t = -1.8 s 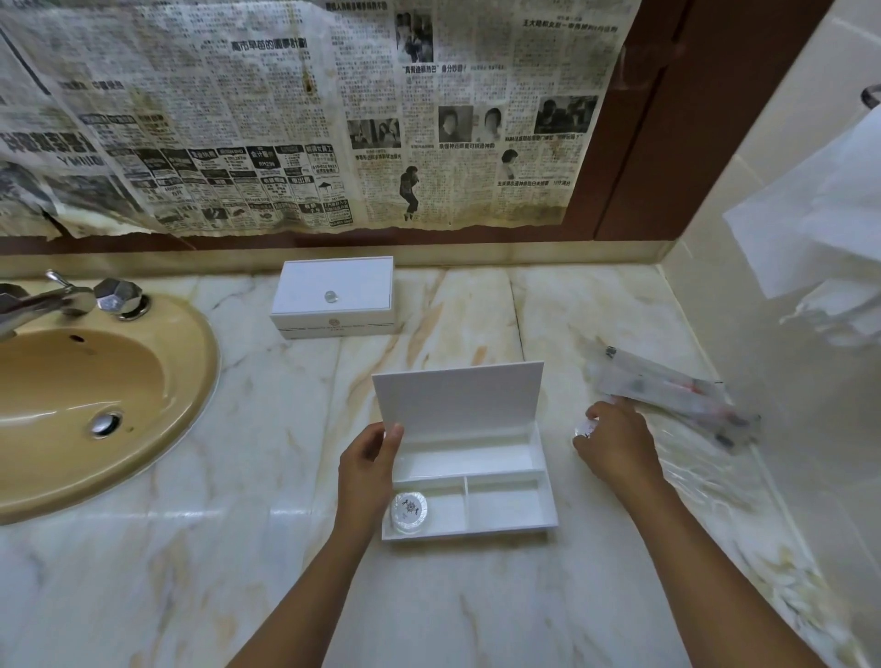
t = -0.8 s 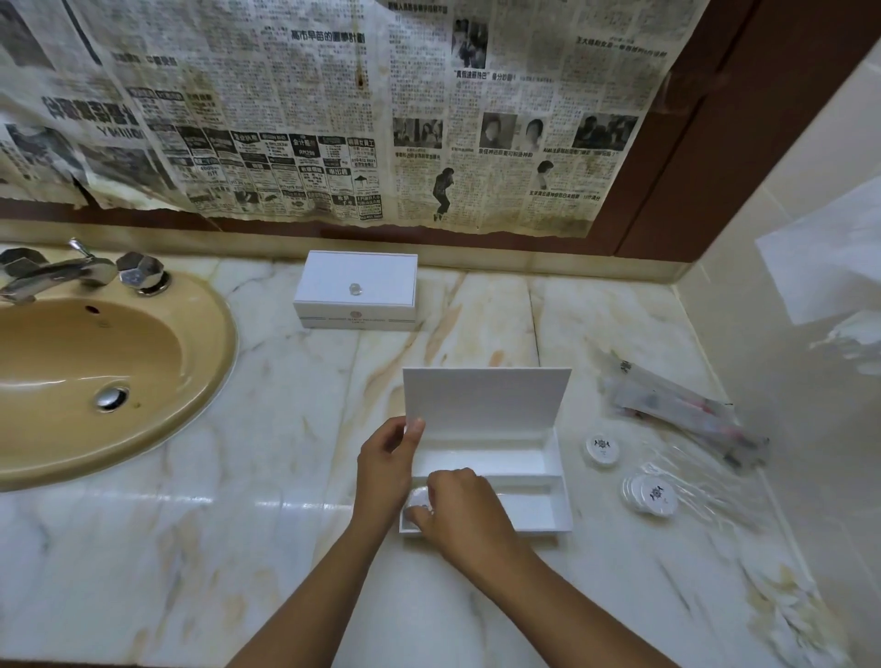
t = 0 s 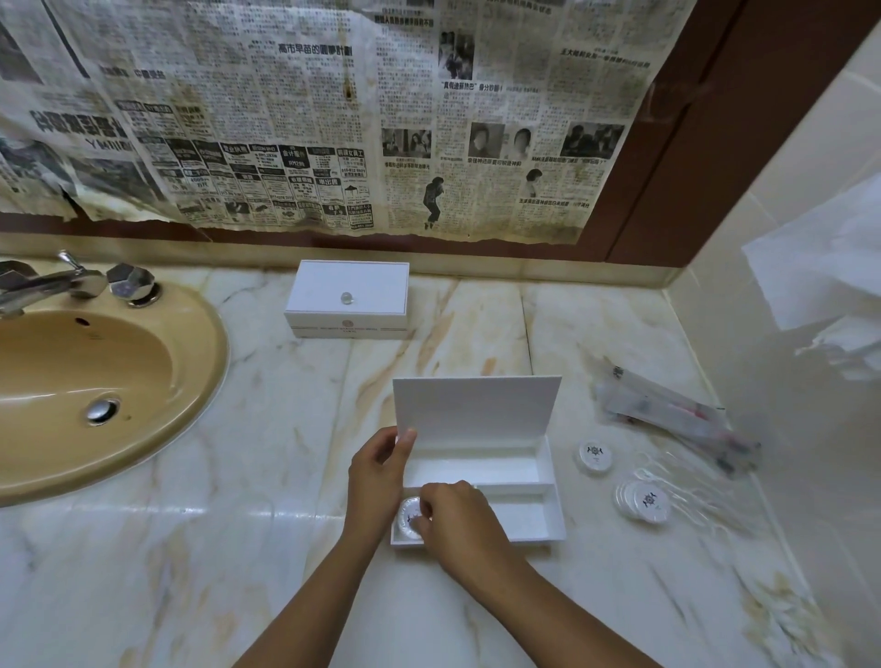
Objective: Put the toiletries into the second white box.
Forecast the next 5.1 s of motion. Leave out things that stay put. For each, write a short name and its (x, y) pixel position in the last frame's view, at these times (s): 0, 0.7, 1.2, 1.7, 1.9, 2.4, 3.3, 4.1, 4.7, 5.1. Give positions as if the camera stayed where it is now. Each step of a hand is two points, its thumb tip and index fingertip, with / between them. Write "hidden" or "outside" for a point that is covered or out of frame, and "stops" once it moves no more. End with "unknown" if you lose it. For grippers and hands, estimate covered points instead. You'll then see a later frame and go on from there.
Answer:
round wrapped soap: (595, 455) (595, 443) (596, 435) (490, 455) (446, 497) (417, 517) (416, 516) (416, 516) hidden hidden
round wrapped soap: hidden hidden hidden (593, 457) (593, 457) (593, 457) hidden (599, 423) (418, 513) (422, 517)
right hand: (417, 505)/(425, 515) (587, 436)/(596, 415) (583, 441)/(595, 422) (468, 447)/(507, 465) (421, 493)/(463, 507) (411, 514)/(431, 514) (587, 422)/(584, 412) (583, 423)/(599, 409) (406, 514)/(428, 517) (414, 508)/(429, 505)

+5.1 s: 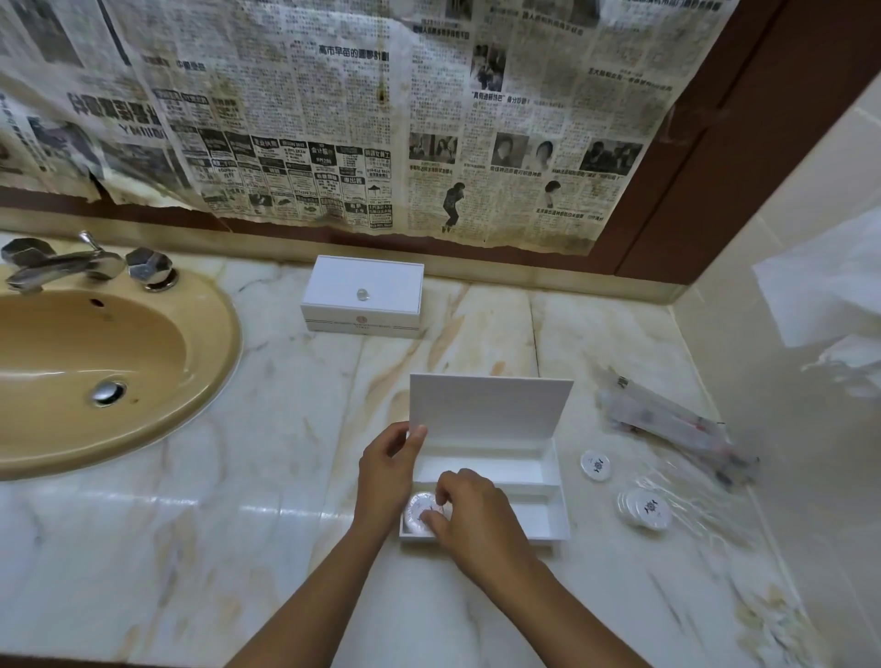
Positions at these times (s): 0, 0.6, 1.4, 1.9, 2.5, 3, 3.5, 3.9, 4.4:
round wrapped soap: (595, 464) (595, 464) (599, 442) (601, 429) (449, 506) (432, 512) (424, 509) stops
round wrapped soap: (652, 508) (652, 508) (652, 508) (652, 508) (652, 508) (652, 508) (652, 508) (639, 502) (623, 495)
right hand: (424, 501)/(438, 499) (456, 459)/(467, 467) (590, 461)/(588, 430) (583, 430)/(594, 416) (433, 500)/(435, 476) (432, 498)/(434, 488) (530, 434)/(524, 426) (615, 497)/(626, 469) (617, 508)/(615, 489)

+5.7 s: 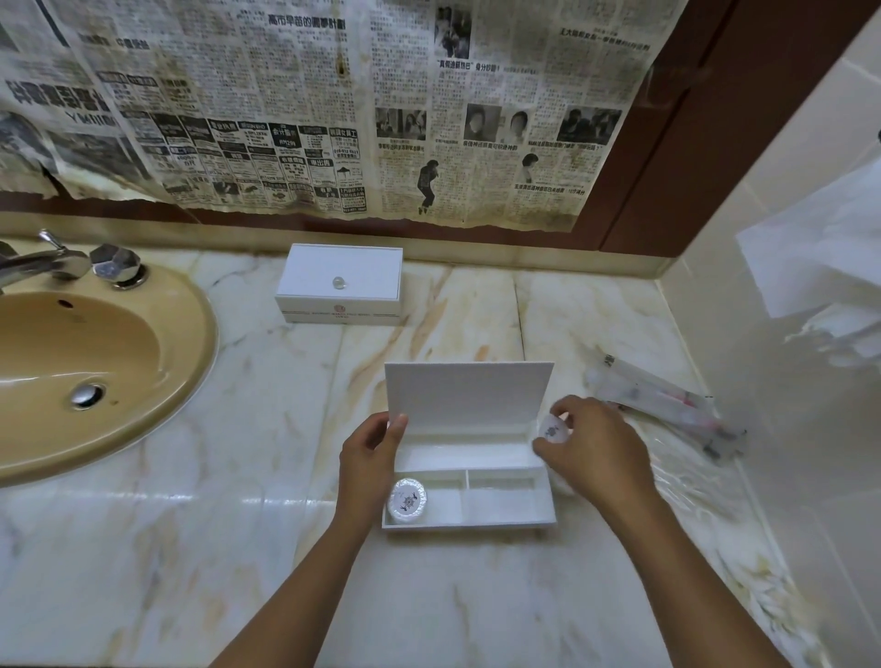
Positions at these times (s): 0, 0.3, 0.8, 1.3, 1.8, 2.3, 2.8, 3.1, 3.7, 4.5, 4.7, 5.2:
round wrapped soap: (553, 430) (448, 490) (440, 496) (433, 502) (445, 506) (445, 506) hidden hidden hidden hidden hidden hidden
round wrapped soap: hidden (568, 475) (568, 475) (568, 475) (568, 475) (571, 459) (441, 495) (432, 504) (445, 506) (445, 506) (445, 506) hidden
round wrapped soap: hidden hidden hidden hidden hidden hidden (567, 476) (567, 476) (567, 476) (571, 453) (534, 432) (442, 497)
right hand: (536, 435)/(550, 410) (440, 491)/(454, 482) (451, 493)/(439, 481) (441, 489)/(437, 480) (566, 460)/(563, 429) (562, 461)/(565, 438) (428, 494)/(445, 483) (444, 494)/(443, 479) (445, 473)/(438, 464) (557, 462)/(569, 438) (518, 440)/(537, 415) (432, 501)/(464, 494)

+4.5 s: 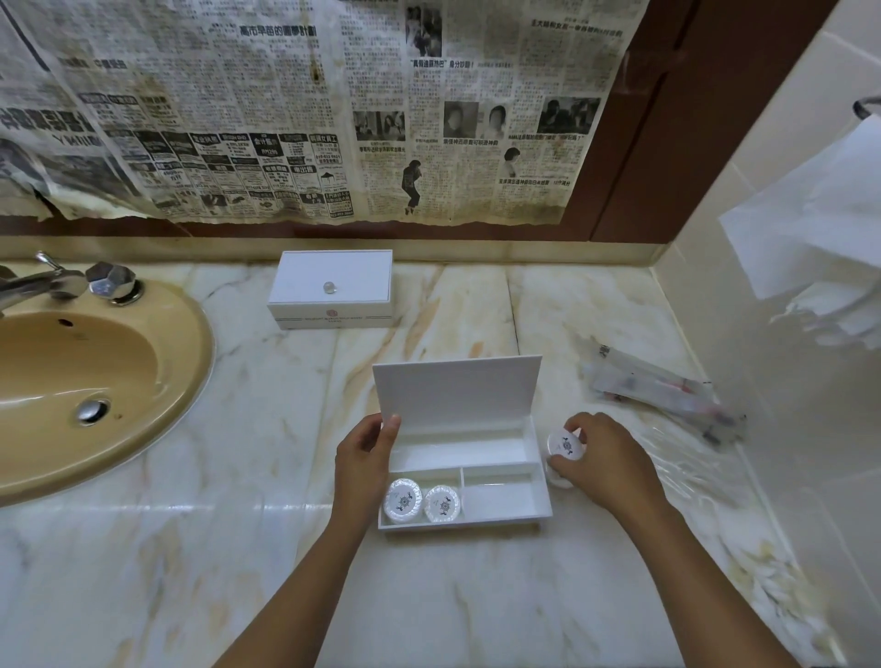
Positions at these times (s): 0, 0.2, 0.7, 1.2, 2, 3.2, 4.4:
round wrapped soap: (566, 445) (525, 426) (436, 495) (431, 500) (441, 499) hidden hidden
round wrapped soap: (559, 475) (559, 475) (559, 475) (559, 475) (560, 466) (434, 500) (441, 501)
right hand: (552, 455)/(564, 431) (509, 435)/(527, 409) (426, 499)/(457, 490) (451, 492)/(450, 501) (559, 474)/(558, 450) (447, 489)/(446, 489) (556, 472)/(555, 448)

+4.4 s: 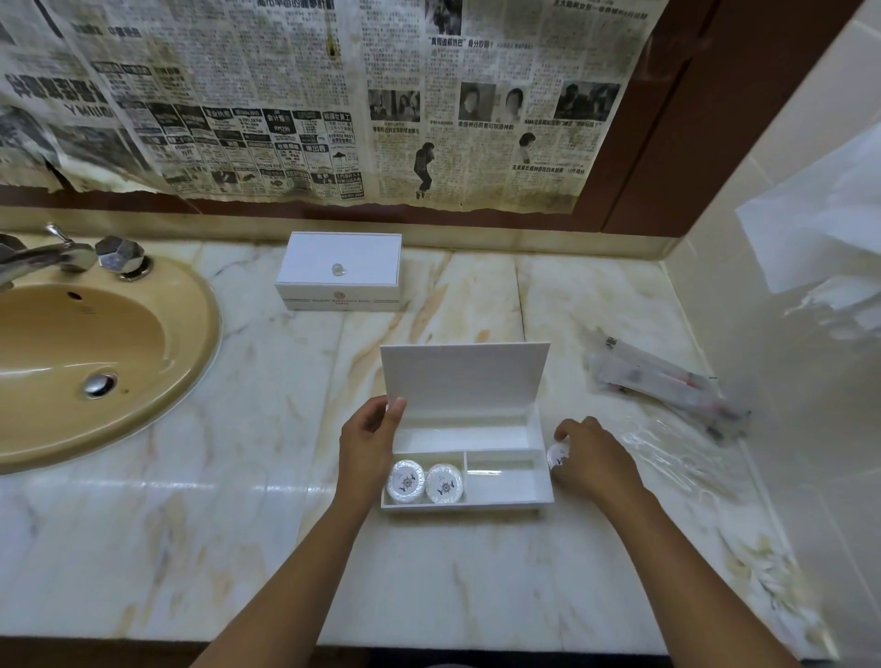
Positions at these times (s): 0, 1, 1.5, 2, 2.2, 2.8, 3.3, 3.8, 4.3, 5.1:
round wrapped soap: (559, 455) (436, 480) (436, 481) (444, 483) stops
toothbrush in frosted packet: (655, 377) (655, 377) (655, 377) (655, 377) (647, 372) (658, 371) (476, 378) (483, 426) (465, 428) (465, 428)
toothbrush in frosted packet: hidden hidden hidden hidden hidden hidden (670, 369) (670, 369) (670, 369) (603, 368)
toothbrush in frosted packet: hidden hidden hidden hidden hidden hidden (676, 397) (676, 397) (676, 397) (635, 402)
toothbrush in frosted packet: hidden hidden hidden hidden hidden hidden (666, 377) (666, 377) (666, 377) (615, 379)
left hand: (399, 398)/(408, 407) (399, 399)/(406, 414) (401, 399)/(405, 418) (401, 399)/(406, 418) (401, 400)/(406, 418) (400, 399)/(405, 414) (397, 403)/(397, 429) (380, 396)/(405, 408) stops
right hand: (559, 461)/(558, 437) (440, 471)/(451, 462) (433, 472)/(436, 469) (580, 372)/(583, 359) (625, 383)/(634, 358) (638, 360)/(629, 344) (461, 382)/(447, 365) (444, 433)/(439, 444) (592, 327)/(580, 327) (576, 384)/(561, 349)

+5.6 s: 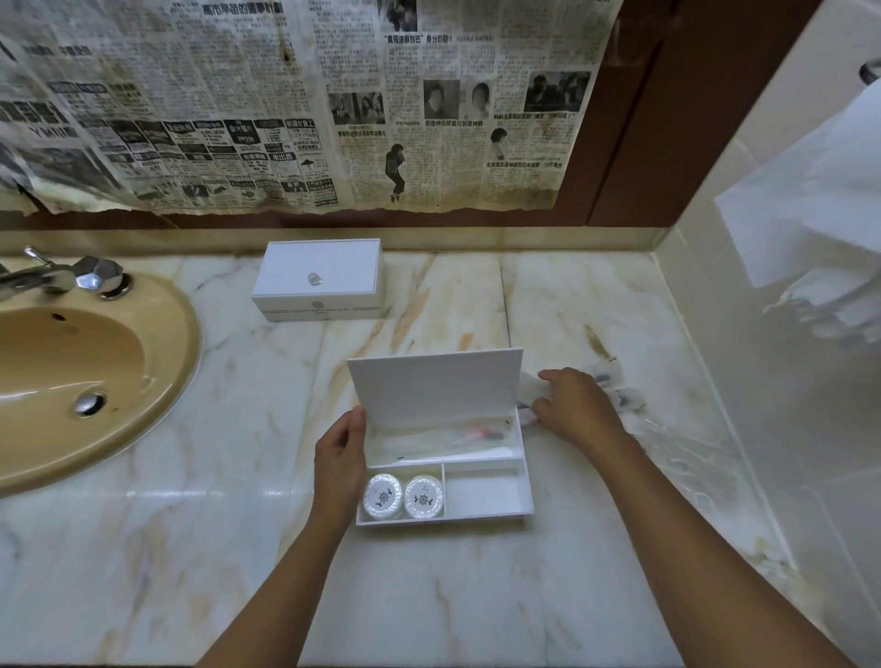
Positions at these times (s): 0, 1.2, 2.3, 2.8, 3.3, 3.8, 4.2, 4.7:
toothbrush in frosted packet: (567, 387) (428, 439) (442, 442) (442, 442) (442, 442) hidden hidden hidden
toothbrush in frosted packet: hidden (585, 433) (585, 433) (579, 407) (551, 337) (436, 441) stops
toothbrush in frosted packet: (578, 381) (536, 393) stops
toothbrush in frosted packet: (606, 405) (565, 415) stops
left hand: (356, 408)/(382, 417) (368, 432)/(384, 422) (367, 401)/(384, 413) stops
right hand: (547, 399)/(546, 387) (455, 436)/(453, 447) (507, 413)/(498, 423) (573, 403)/(561, 398) (550, 325)/(544, 331) (428, 435)/(423, 443) (389, 446)/(405, 449) (490, 391)/(473, 395)

